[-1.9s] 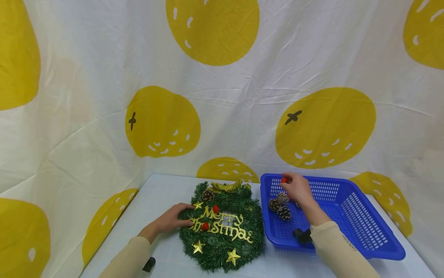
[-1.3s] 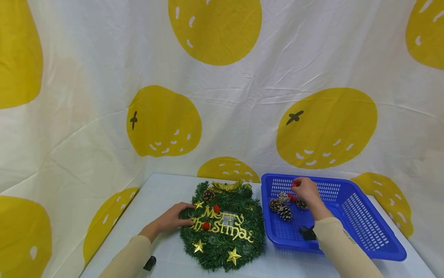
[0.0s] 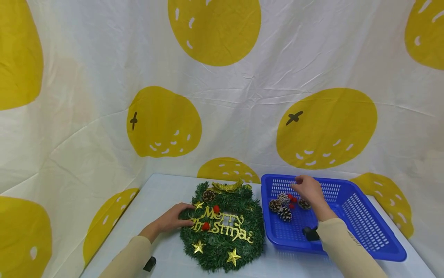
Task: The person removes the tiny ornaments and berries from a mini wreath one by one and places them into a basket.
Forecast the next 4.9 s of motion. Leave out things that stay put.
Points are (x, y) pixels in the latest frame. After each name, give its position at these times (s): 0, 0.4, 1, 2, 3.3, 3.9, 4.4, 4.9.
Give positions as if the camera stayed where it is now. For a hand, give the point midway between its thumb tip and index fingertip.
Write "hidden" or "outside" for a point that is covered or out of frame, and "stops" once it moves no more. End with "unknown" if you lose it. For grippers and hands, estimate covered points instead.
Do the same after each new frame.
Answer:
right hand: (295, 184) (278, 177) (250, 180) (221, 201) (203, 225) (202, 227) stops

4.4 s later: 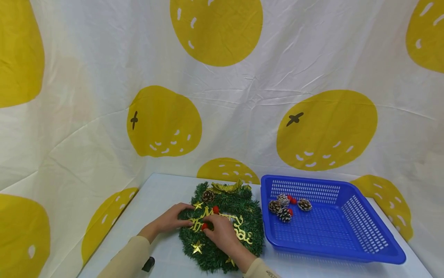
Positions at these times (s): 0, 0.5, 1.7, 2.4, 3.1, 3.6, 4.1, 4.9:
small red berry: (205, 226) (205, 226) (229, 193) (251, 180) (270, 178) (279, 183) (284, 185) (286, 189)
right hand: (201, 229) (201, 229) (228, 194) (250, 181) (270, 179) (280, 184) (286, 186) (287, 192)

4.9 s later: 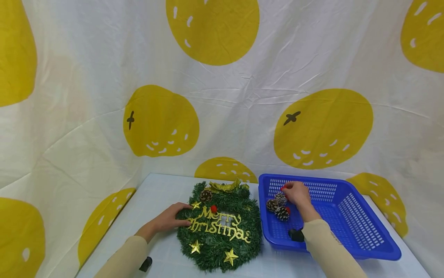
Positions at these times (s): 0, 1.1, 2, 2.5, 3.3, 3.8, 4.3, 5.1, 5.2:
small red berry: (284, 188) (292, 206) stops
right hand: (285, 191) (286, 185) (280, 177) (263, 173) (238, 182) (224, 192) (218, 199) (215, 207) (215, 207)

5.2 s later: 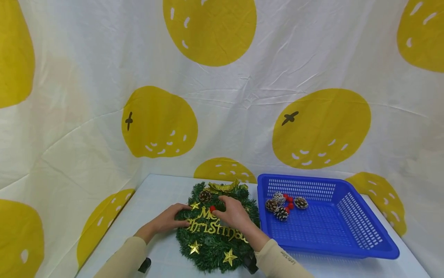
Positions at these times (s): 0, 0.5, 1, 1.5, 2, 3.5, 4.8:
small red berry: (212, 208) (212, 208) (212, 208) (213, 209) (212, 209) (235, 182) (269, 173)
right hand: (214, 208) (210, 209) (210, 210) (209, 209) (209, 211) (229, 185) (265, 176)

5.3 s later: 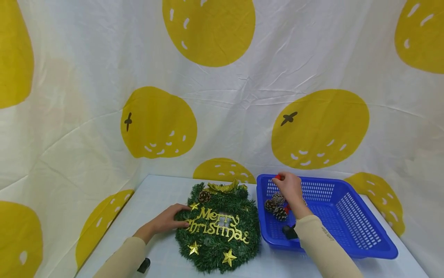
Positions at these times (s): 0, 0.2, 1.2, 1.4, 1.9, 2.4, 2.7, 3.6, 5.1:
small red berry: (279, 177) (283, 181) (289, 187) (289, 187) hidden hidden hidden (288, 202) (288, 202)
right hand: (276, 179) (282, 182) (288, 191) (288, 190) (282, 180) (269, 173) (262, 172) (239, 171) (209, 193)

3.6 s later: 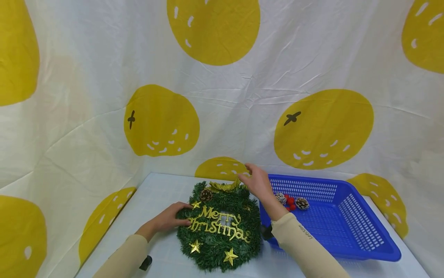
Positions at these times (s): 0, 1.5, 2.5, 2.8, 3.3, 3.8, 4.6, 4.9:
brown pine cone: (206, 195) (206, 195) (206, 195) (206, 195) (207, 192) (212, 187) (231, 177) (240, 173)
right hand: (241, 170) (211, 191) (202, 197) (201, 197) (204, 194) (208, 188) (225, 176) (235, 172)

